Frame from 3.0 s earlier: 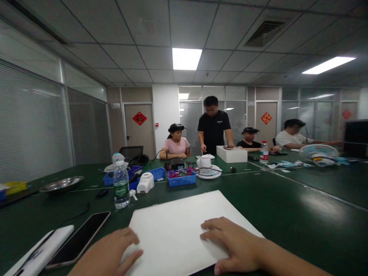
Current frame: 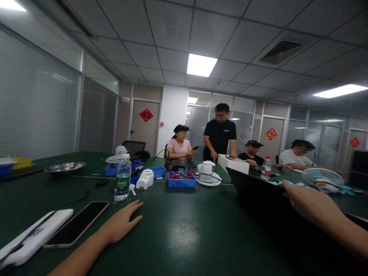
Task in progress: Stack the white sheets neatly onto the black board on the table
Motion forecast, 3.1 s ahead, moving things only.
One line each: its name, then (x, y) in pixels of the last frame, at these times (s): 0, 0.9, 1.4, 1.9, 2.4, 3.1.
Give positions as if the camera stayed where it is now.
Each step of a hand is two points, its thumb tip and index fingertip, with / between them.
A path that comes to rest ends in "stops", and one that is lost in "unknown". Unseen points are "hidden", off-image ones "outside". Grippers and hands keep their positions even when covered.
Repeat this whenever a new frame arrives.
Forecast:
black board: (293, 215) (184, 232) (185, 229) stops
opaque white sheet: hidden (304, 231) (304, 231) (335, 245) (342, 246) (233, 230)
left hand: (141, 215)/(142, 202) (142, 208)/(143, 202) (148, 215)/(146, 207) (156, 226)/(159, 210) (159, 228)/(162, 214) (157, 220)/(158, 204)
right hand: (289, 195)/(285, 192) outside/(199, 240) (252, 210)/(255, 202) (255, 215)/(256, 209) (262, 209)/(263, 207) (206, 263)/(207, 263)

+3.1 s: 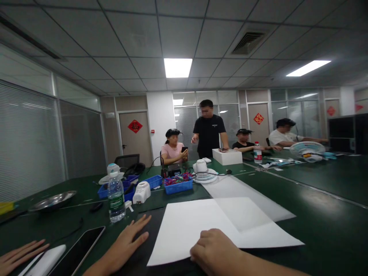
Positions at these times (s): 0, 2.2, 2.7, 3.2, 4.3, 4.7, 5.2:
opaque white sheet: (213, 226) (187, 233) stops
translucent white sheet: hidden hidden (245, 207) (187, 234) stops
translucent white sheet: hidden hidden hidden (276, 202) (294, 206) (296, 206) (332, 209)
left hand: (147, 234)/(150, 217) (149, 239)/(150, 224) (149, 238)/(149, 222) (136, 221)/(141, 217) (142, 231)/(143, 221) (143, 232)/(145, 222) (143, 233)/(145, 223)

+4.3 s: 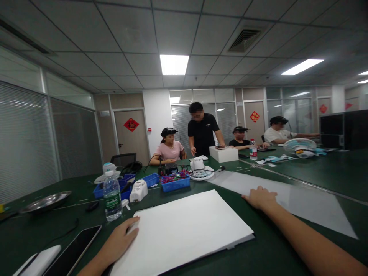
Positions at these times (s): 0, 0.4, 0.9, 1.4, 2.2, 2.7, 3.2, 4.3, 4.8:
translucent white sheet: (285, 199) (286, 200) (319, 201) (293, 200) (239, 216) (197, 226) (183, 229) (174, 231) hidden
translucent white sheet: (253, 188) (253, 188) (253, 188) (253, 188) (253, 188) (253, 188) (253, 188) (243, 210) (172, 233)
right hand: (244, 195)/(251, 192) (240, 198)/(242, 194) (243, 197)/(244, 190) (238, 188)/(242, 188) (211, 208)/(215, 213) (205, 218)/(208, 220) (208, 219)/(205, 213) (218, 206)/(223, 209) (194, 273)/(190, 260)

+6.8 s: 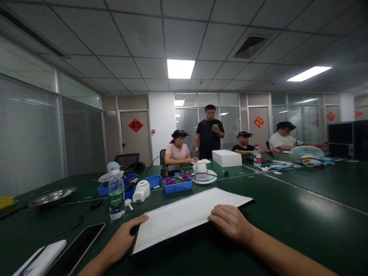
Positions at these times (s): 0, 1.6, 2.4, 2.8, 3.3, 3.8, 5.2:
black board: (190, 232) hidden (185, 239) (186, 235) stops
opaque white sheet: (187, 215) hidden (290, 210) stops
translucent white sheet: (187, 215) hidden (283, 207) (283, 207) (299, 210) (294, 210) (185, 236)
left hand: (142, 231)/(148, 217) (141, 229)/(144, 218) (136, 217)/(142, 218) (142, 230)/(144, 219) (152, 237)/(155, 222) (153, 233)/(154, 220) (141, 233)/(143, 217)

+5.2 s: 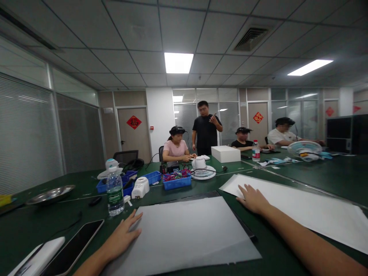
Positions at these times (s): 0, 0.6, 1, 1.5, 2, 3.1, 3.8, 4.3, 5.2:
opaque white sheet: (293, 207) (293, 207) (293, 207) (293, 207) (293, 207) (293, 207) (293, 207) (293, 207) (225, 214)
translucent white sheet: hidden hidden hidden hidden hidden (211, 220) (192, 226) (149, 238) (149, 238)
translucent white sheet: hidden (288, 204) (229, 217) (193, 233) (184, 231) (184, 231) hidden hidden hidden
right hand: (238, 197)/(239, 186) (241, 189)/(245, 190) (204, 228)/(204, 222) (199, 247)/(197, 234) (237, 199)/(236, 189) (200, 228)/(195, 217) (205, 220)/(206, 218) (230, 200)/(226, 190) (204, 232)/(202, 231)

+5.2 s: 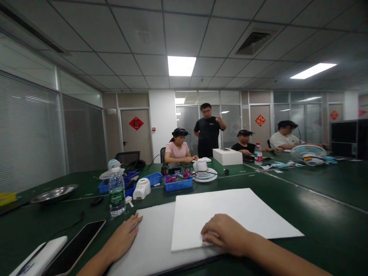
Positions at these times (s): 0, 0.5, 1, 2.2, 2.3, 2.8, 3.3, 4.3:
black board: hidden hidden hidden hidden hidden (195, 250) (192, 223) (279, 201)
opaque white sheet: (227, 217) (208, 226) (187, 235) (185, 233) (185, 233) (186, 224) (189, 210) hidden
left hand: (138, 228)/(142, 217) (143, 224)/(142, 217) (139, 225)/(139, 215) (143, 226)/(142, 216) (144, 227)/(143, 217) (140, 232)/(145, 216) (146, 228)/(149, 217) (139, 223)/(139, 217)
right hand: (206, 235)/(204, 234) (216, 214)/(218, 220) (206, 273)/(198, 242) outside/(190, 238) outside/(191, 238) (213, 252)/(204, 241) (217, 217)/(212, 210) (267, 171)/(267, 169)

